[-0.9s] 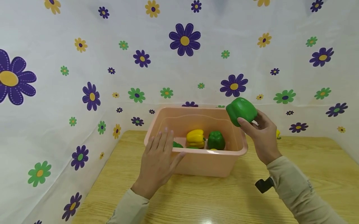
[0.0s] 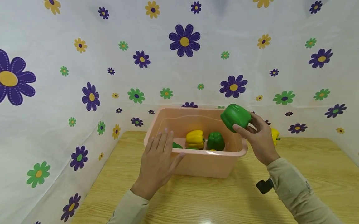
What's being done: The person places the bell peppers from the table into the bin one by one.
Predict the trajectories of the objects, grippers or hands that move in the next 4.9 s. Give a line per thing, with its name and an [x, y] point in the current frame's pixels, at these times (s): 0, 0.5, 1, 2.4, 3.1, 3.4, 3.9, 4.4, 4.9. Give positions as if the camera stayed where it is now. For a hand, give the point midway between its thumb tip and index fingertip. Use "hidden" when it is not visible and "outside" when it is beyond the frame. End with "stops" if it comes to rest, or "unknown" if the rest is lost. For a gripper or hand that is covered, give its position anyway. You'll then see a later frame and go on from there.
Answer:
green bell pepper: [236, 118] [232, 120] [177, 139] stops
yellow bell pepper: [274, 136] [274, 136] [274, 136] [274, 136] [267, 135] [267, 134] [266, 135] [268, 136] [271, 135]
right hand: [231, 118] [230, 119] [229, 119] [261, 115] [260, 129] [259, 132] [258, 133] [261, 135] [266, 132]

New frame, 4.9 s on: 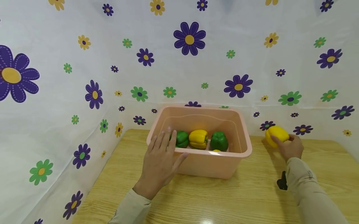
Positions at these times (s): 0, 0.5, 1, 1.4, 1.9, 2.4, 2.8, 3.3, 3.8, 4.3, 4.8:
yellow bell pepper: [277, 136] [278, 120] [273, 107] [261, 107] [245, 115] [244, 116] [227, 134] [191, 141] stops
pink plastic bin: [199, 142] [199, 142] [199, 142] [199, 142] [199, 142] [199, 142] [199, 142] [199, 142] [202, 142] [219, 143] [227, 143]
left hand: [176, 140] [176, 139] [176, 140] [176, 139] [176, 140] [176, 139] [176, 139] [176, 140] [162, 120] [178, 122] [184, 124]
right hand: [270, 133] [269, 118] [265, 108] [254, 108] [240, 115] [238, 116] [237, 117] [237, 117] [233, 124] [249, 125] [254, 124]

